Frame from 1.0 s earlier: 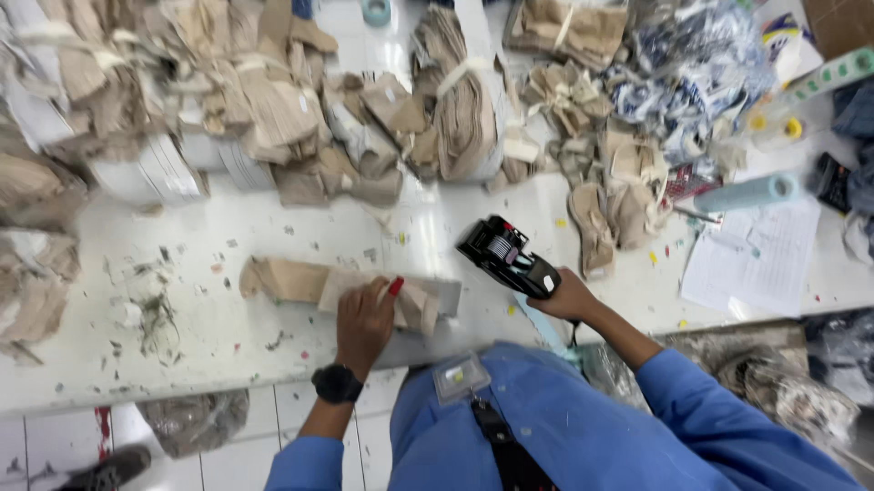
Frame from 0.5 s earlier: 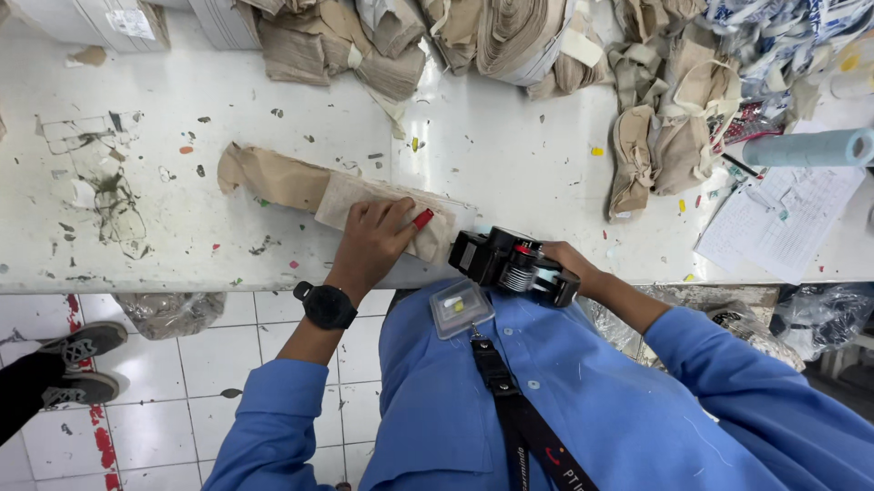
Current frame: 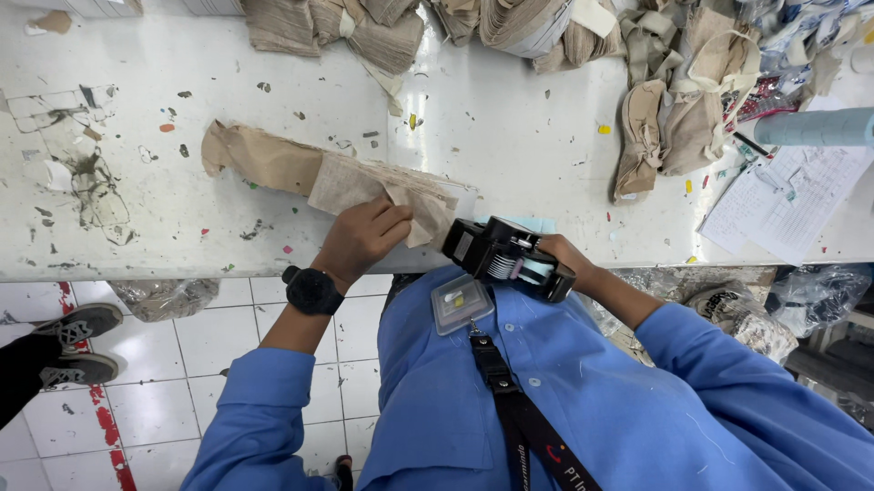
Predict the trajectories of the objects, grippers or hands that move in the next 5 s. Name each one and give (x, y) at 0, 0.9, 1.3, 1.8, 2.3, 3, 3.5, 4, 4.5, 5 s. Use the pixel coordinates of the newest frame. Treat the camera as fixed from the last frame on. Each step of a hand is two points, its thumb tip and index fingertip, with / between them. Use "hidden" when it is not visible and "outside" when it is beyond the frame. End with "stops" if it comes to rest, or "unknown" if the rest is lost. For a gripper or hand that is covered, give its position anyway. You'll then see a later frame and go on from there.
black handheld label gun: (504, 255) (533, 205) (525, 186) (532, 182) stops
right hand: (528, 281)/(517, 257) (556, 249)/(567, 229) (551, 239)/(568, 194) (440, 229)/(441, 224) (432, 225)/(427, 222) (445, 239)/(442, 230) (438, 226)/(432, 225) (454, 220)/(451, 216) (434, 236)/(434, 233) (431, 227)/(433, 223)

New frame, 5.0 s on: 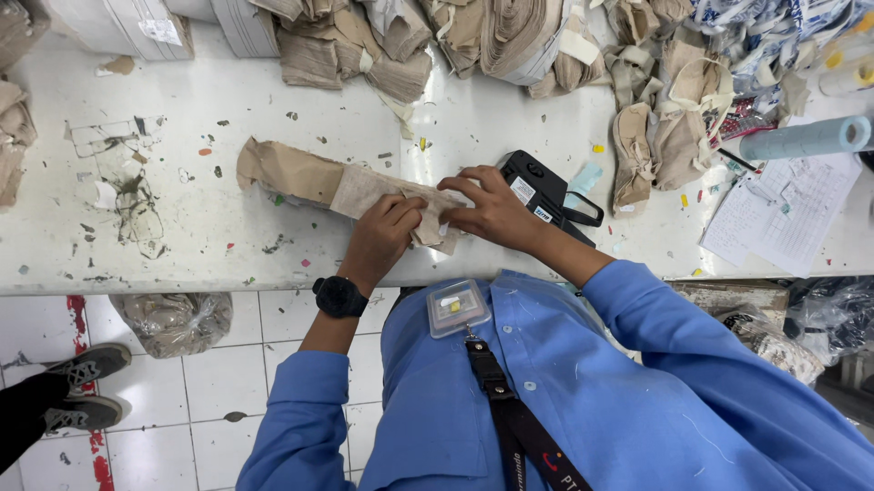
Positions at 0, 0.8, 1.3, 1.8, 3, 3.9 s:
black handheld label gun: (538, 192) (538, 192) (538, 192) (531, 202) (507, 245) (498, 250)
right hand: (445, 228)/(446, 225) (458, 229)/(457, 222) (445, 234)/(448, 228) (552, 262)/(568, 220) (533, 291)/(524, 265) (530, 287)/(526, 255)

